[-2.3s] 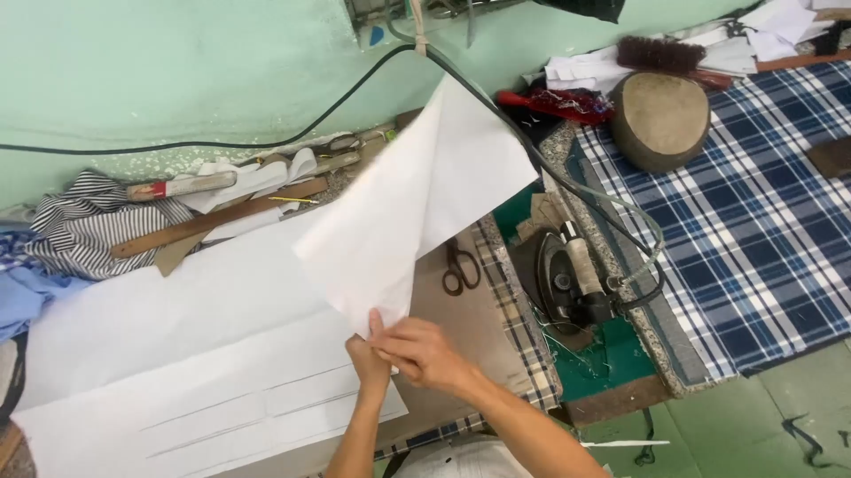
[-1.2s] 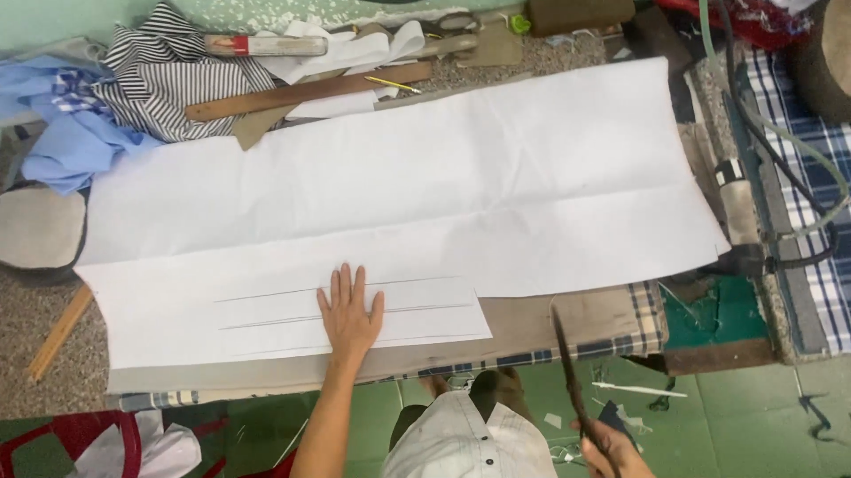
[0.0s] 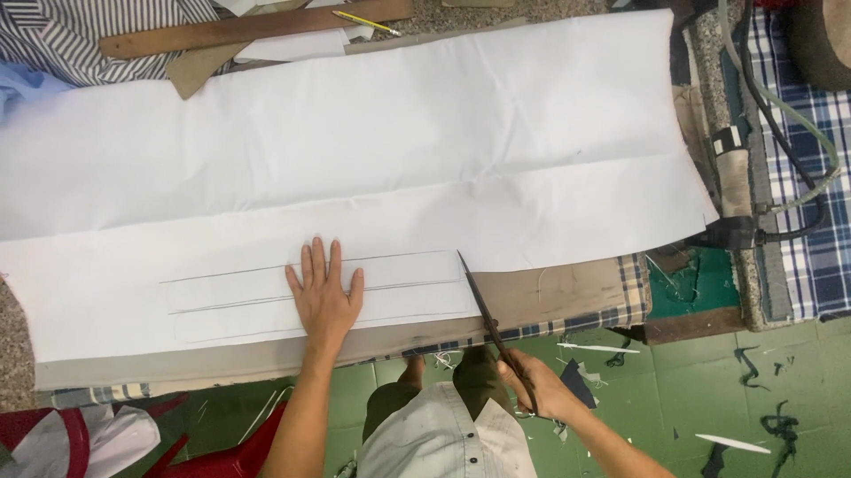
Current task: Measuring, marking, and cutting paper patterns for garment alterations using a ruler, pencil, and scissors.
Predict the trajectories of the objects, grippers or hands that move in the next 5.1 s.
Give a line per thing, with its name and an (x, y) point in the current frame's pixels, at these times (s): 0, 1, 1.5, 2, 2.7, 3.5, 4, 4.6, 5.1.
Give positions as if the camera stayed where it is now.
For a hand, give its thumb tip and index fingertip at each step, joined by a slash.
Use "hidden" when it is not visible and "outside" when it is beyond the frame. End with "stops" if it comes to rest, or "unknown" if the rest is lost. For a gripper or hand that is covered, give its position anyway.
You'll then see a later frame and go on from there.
large dark tailor's scissors: (500, 343) (530, 260) (525, 258) (489, 253) (484, 253) (473, 249) (447, 253) (452, 249) (425, 255)
left hand: (359, 271)/(334, 240) (432, 269)/(396, 263) (432, 269)/(395, 265) (426, 274)/(395, 267) (426, 274)/(400, 261) (426, 275)/(393, 270) (375, 275)/(345, 269) (377, 273)/(343, 268) (375, 277)/(341, 276)
right hand: (497, 366)/(504, 380) (577, 255)/(588, 276) (573, 263)/(574, 276) (540, 258)/(540, 265) (530, 256)/(540, 263) (520, 248)/(528, 253) (496, 252)/(509, 258) (497, 250)/(514, 253) (474, 252)/(488, 261)

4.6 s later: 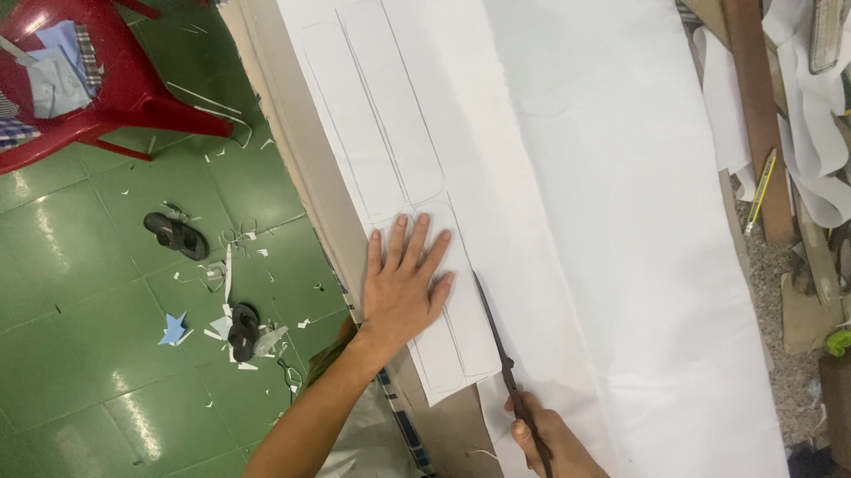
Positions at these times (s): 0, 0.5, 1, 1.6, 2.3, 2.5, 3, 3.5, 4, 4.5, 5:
large dark tailor's scissors: (508, 366) (505, 352) (493, 322) (495, 324) (486, 301) (479, 282) (475, 271) (469, 251) (472, 254) (475, 254) (484, 265)
left hand: (453, 274)/(448, 230) (447, 273)/(436, 226) (447, 274)/(435, 227) (448, 275)/(435, 227) (447, 277)/(429, 227) (445, 274)/(428, 222) (410, 162)/(408, 117) (410, 161)/(409, 117) (412, 160)/(409, 116) (407, 160)/(392, 110) (398, 134)/(388, 84)
right hand: (518, 418)/(505, 416) (515, 402)/(497, 402) (492, 370)/(485, 384) (493, 373)/(492, 381) (486, 350)/(487, 367) (483, 329)/(474, 344) (481, 319)/(466, 331) (469, 289)/(458, 297) (475, 292)/(464, 289) (489, 294)/(486, 289) (508, 298)/(488, 318)

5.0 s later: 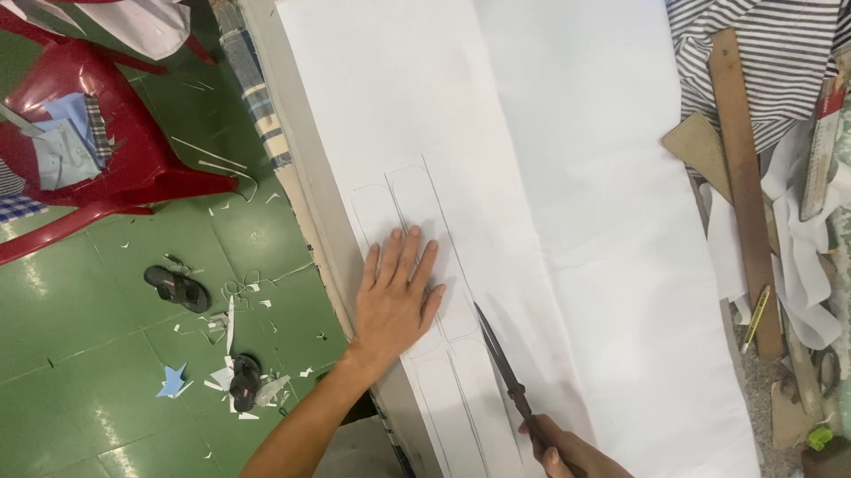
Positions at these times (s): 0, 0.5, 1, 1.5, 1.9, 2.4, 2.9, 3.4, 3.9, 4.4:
large dark tailor's scissors: (517, 393) (491, 350) (489, 343) (491, 344) (479, 314) (474, 307) (476, 309) (471, 286) (461, 266) (505, 384)
left hand: (443, 284)/(435, 241) (440, 277)/(441, 237) (440, 277)/(440, 235) (439, 278)/(440, 235) (430, 275)/(421, 229) (424, 212)/(425, 167) (425, 211)/(425, 166) (423, 213)/(411, 159) stops
right hand: (547, 443)/(520, 440) (500, 403)/(487, 395) (497, 391)/(490, 392) (495, 391)/(495, 401) (491, 362)/(477, 362) (487, 353)/(468, 359) (487, 355)/(476, 362) (480, 332)/(467, 342) (463, 310)/(464, 324) (496, 439)/(478, 436)

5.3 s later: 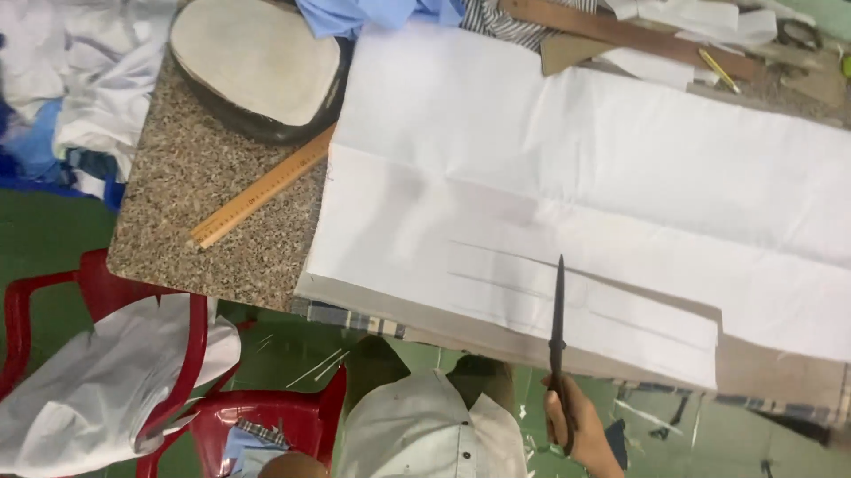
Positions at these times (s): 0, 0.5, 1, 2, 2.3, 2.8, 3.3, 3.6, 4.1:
large white sheet: (598, 199) (598, 199) (598, 199) (598, 199) (598, 199) (598, 199) (598, 187) (605, 169) (582, 162)
large dark tailor's scissors: (557, 348) (456, 393) (424, 351) (429, 326) (435, 329) (598, 371) (686, 355) (654, 326) (690, 305)
left hand: (463, 404)/(478, 380) (244, 466)/(330, 419) (403, 271)/(409, 233) (402, 271)/(410, 234) (403, 273)/(411, 235) (465, 262)/(467, 232) (503, 171)/(529, 161) (551, 104)/(570, 107) (576, 105)/(578, 112)
right hand: (549, 391)/(538, 389) (442, 442)/(434, 444) (414, 397)/(402, 407) (420, 360)/(397, 368) (420, 359)/(405, 382) (575, 410)/(549, 404) (663, 400)/(679, 381) (646, 369)/(658, 341) (781, 256)/outside

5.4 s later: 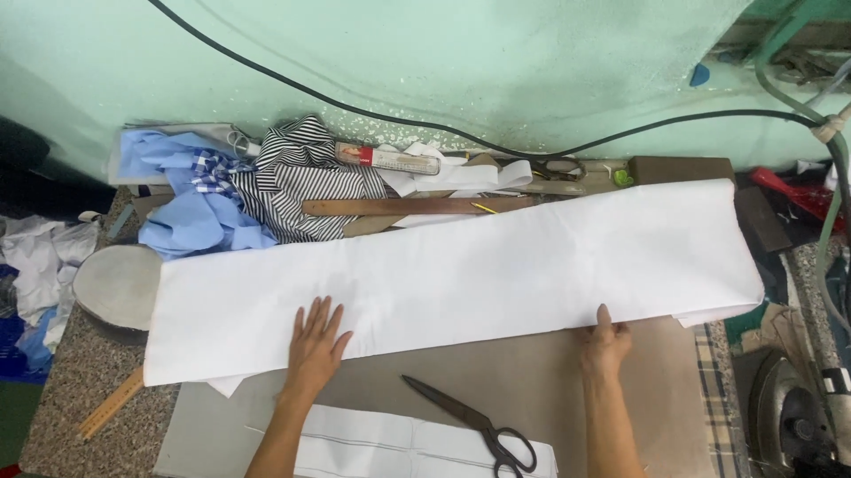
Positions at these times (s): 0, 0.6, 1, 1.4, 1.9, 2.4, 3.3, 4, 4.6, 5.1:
large white sheet: (452, 281) (468, 275) (501, 320) (391, 327) (396, 321) (320, 305) (249, 304) outside (255, 438) hidden
left hand: (350, 333)/(341, 306) (410, 361)/(399, 323) (372, 386)/(378, 359) (257, 402)/(291, 362) (359, 359)/(344, 328) (361, 366)/(351, 351) outside outside (297, 458)/outside outside
right hand: (604, 307)/(609, 312) (608, 275)/(605, 285) (618, 367)/(615, 378) (431, 383)/(429, 361) (526, 367)/(551, 367) (256, 474)/(259, 397) (268, 410)/(276, 372) outside outside (518, 465)/(497, 421)

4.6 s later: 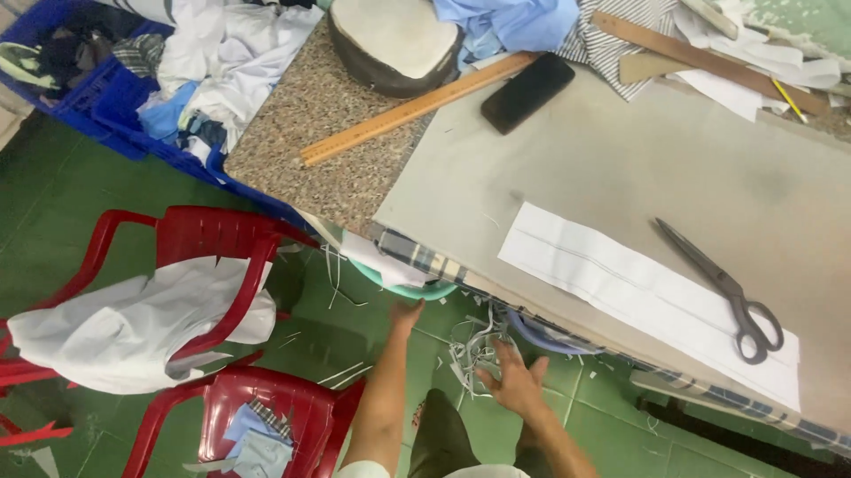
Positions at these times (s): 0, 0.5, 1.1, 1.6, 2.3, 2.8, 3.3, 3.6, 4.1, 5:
marked white pattern strip: (645, 299) (645, 299) (650, 287) (692, 268) (704, 270) (686, 262) (693, 274) (675, 273) stops
large dark tailor's scissors: (727, 288) (727, 288) (740, 266) (824, 226) (825, 225) (848, 273) (746, 422) (714, 351) (704, 335) (745, 340)
left hand: (427, 292)/(410, 312) (584, 312)/(578, 302) (666, 310)/(651, 273) (705, 290)/(689, 251) (774, 373)/(760, 329) (679, 271)/(673, 238) (667, 267)/(673, 236) (664, 275)/(667, 245) (663, 271)/(669, 244) (661, 268)/(669, 241)
right hand: (476, 369)/(492, 338) (734, 340)/(725, 293) (753, 319)/(741, 291) outside (811, 286)/(805, 249) (784, 318)/(796, 308) (724, 475)/(677, 460) (696, 412)/(666, 430) (687, 391)/(638, 390) (747, 402)/(703, 419)

